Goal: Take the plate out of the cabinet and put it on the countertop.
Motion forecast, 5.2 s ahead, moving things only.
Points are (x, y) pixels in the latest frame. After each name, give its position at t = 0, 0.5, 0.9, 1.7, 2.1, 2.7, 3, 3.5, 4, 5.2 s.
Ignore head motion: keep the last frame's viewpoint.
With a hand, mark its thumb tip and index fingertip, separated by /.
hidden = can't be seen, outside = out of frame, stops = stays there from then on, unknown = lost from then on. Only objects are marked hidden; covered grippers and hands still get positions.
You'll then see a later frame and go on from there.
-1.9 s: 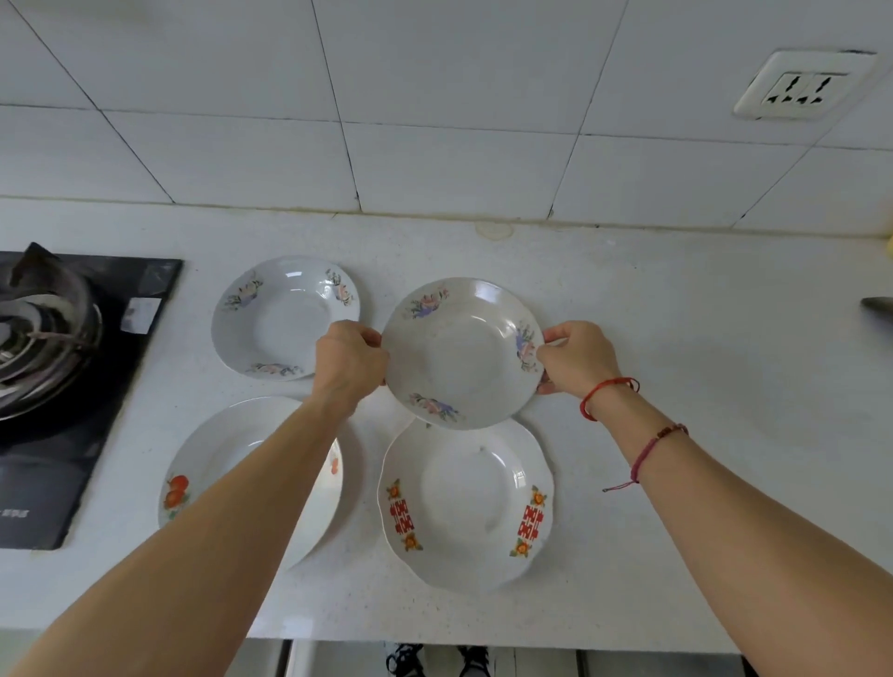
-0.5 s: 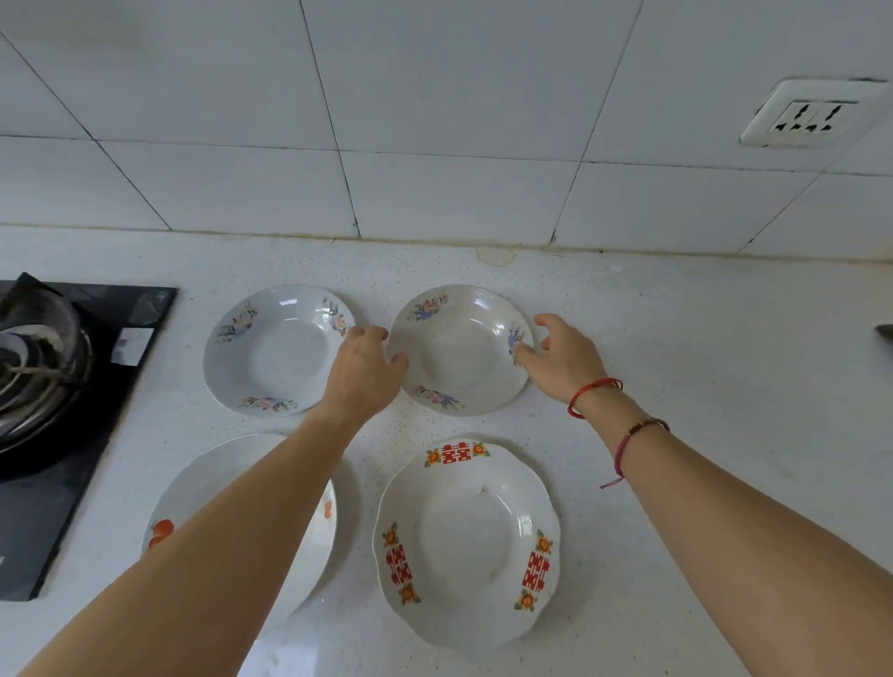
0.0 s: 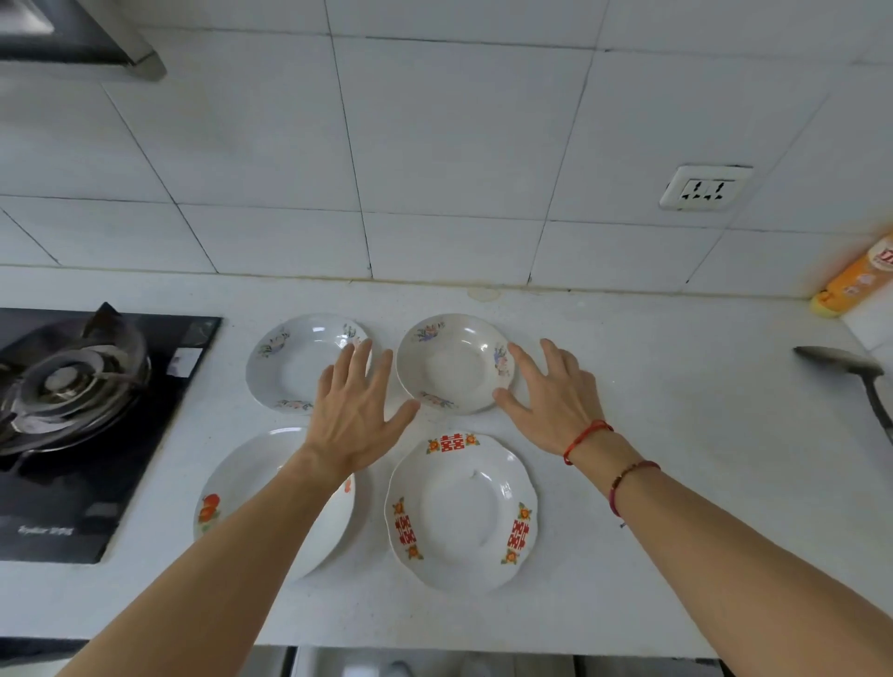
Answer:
small white plate with pink flowers: hidden hidden hidden hidden hidden (537, 582) (537, 582) (537, 582) (535, 552) (535, 583)
scalloped plate with blue flowers: hidden hidden hidden hidden hidden (530, 561) (530, 561) (530, 561) (527, 547) (523, 580)
left hand: (417, 397)/(383, 357) (433, 426)/(395, 370) (441, 465)/(401, 395) outside/(376, 653) outside outside/(473, 661) (504, 647)/(485, 586) (503, 571)/(487, 531) (502, 517)/(499, 522) (495, 538)/(500, 544)
right hand: (498, 389)/(515, 345) (512, 409)/(525, 360) (522, 448)/(536, 387) outside outside outside (565, 643)/(582, 604) (556, 577)/(572, 548) (569, 534)/(564, 539) (567, 565)/(564, 565)

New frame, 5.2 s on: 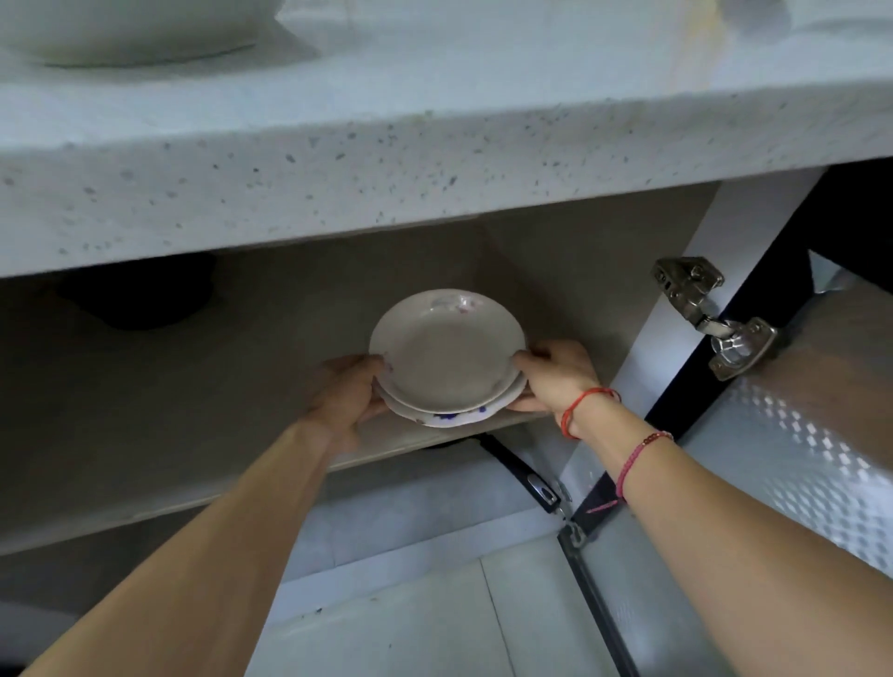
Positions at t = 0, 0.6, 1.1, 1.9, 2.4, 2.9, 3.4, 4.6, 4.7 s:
small white plate with pink flowers: (448, 350) (471, 450) hidden hidden hidden hidden outside outside outside
scalloped plate with blue flowers: (449, 417) (471, 614) hidden hidden hidden hidden outside (609, 70) (607, 72)
left hand: (385, 361)/(393, 363) (358, 516)/(368, 493) outside unknown
right hand: (511, 364)/(507, 366) (575, 485)/(559, 485) outside unknown

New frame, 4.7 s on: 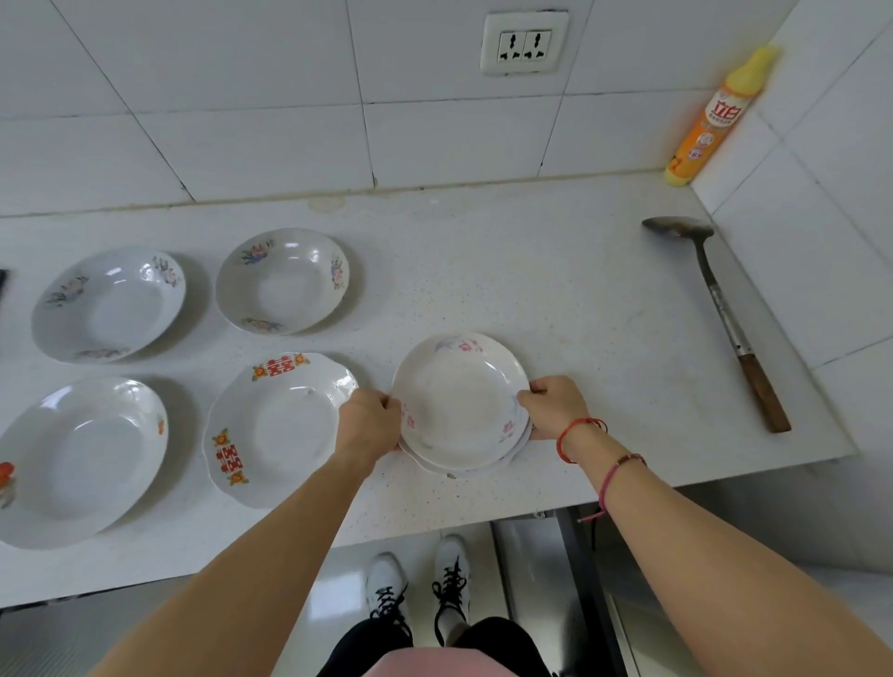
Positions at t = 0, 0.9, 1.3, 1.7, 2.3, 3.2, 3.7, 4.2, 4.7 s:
small white plate with pink flowers: (460, 401) (460, 401) (460, 381) (450, 319) (440, 272) stops
scalloped plate with blue flowers: (462, 473) (458, 411) stops
left hand: (389, 405)/(398, 420) (385, 418)/(406, 413) (382, 398)/(401, 390) (376, 333)/(392, 328) (380, 283)/(393, 281) (386, 279)/(388, 284) (375, 284)/(343, 256) (366, 337)/(329, 294) (366, 371)/(324, 325)
right hand: (522, 403)/(519, 411) (540, 392)/(539, 403) (540, 372)/(541, 382) (523, 314)/(522, 321) (500, 268)/(491, 271) (486, 275)/(486, 268) (452, 288)/(470, 255) (436, 343)/(449, 291) (433, 359)/(440, 303)

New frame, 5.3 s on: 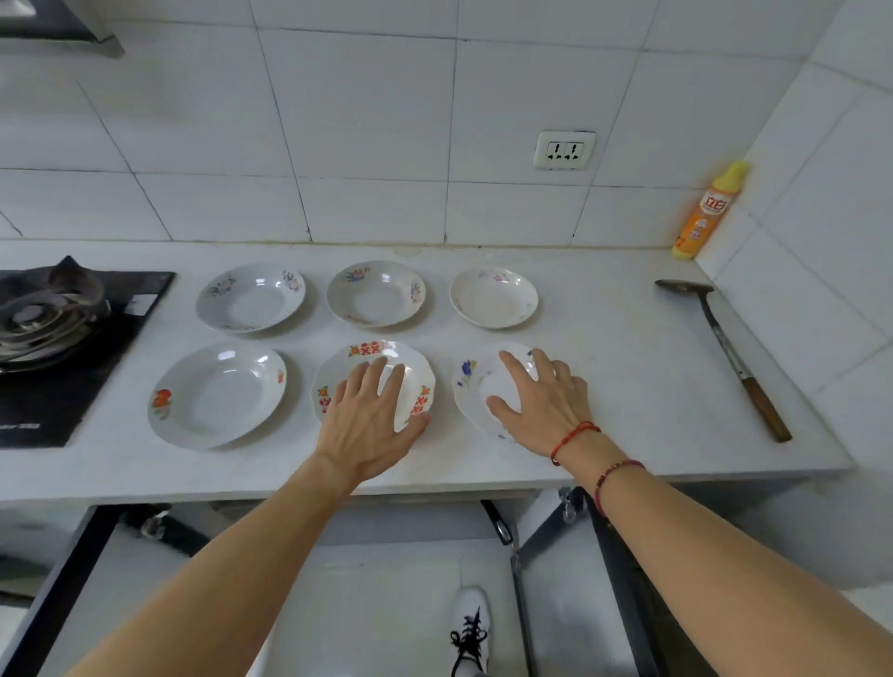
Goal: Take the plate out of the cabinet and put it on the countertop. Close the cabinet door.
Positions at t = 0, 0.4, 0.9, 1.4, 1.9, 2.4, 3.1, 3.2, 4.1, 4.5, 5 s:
right-hinged gray cabinet door: (579, 593) (579, 593) (579, 593) (579, 593) (579, 593) (582, 571) (558, 566) (555, 555) (523, 540) (531, 540) (535, 531)
left-hinged gray cabinet door: (119, 586) (119, 586) (119, 586) (119, 586) (119, 586) (119, 586) (119, 586) (119, 586) (119, 586) (119, 586) (135, 615)
left hand: (424, 412)/(396, 370) (356, 612)/(327, 512) outside/(334, 640) outside outside/(621, 657) outside/(679, 673) outside/(617, 669) outside/(597, 664) (419, 625)/(451, 586) (280, 666)/(278, 610) outside
right hand: (494, 396)/(507, 352) (471, 571)/(498, 494) outside/(551, 664) outside outside outside outside outside (407, 648)/(407, 639) (408, 640)/(405, 636) (401, 637)/(401, 632)

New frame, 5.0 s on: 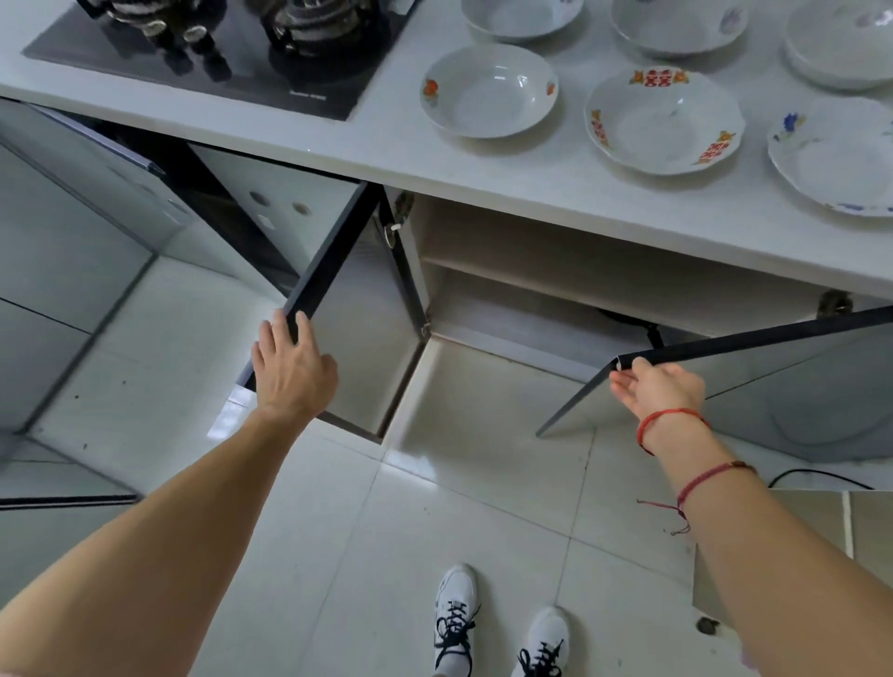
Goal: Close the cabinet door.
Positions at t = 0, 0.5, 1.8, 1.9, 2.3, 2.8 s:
right-hinged gray cabinet door: (726, 380) (734, 377) (713, 356) (711, 349) (705, 341) (712, 328)
left-hinged gray cabinet door: (349, 321) (364, 322) (484, 272) (485, 266) (495, 256) (493, 254)
left hand: (322, 363)/(295, 320) (313, 366)/(299, 352) (558, 299)/(543, 309) (568, 290)/(553, 298) (589, 259)/(573, 264) (597, 252)/(586, 242)
right hand: (633, 366)/(629, 364) (635, 364)/(628, 363) (624, 321)/(620, 324) (624, 309)/(619, 313) (618, 269)/(612, 279) (615, 253)/(618, 243)

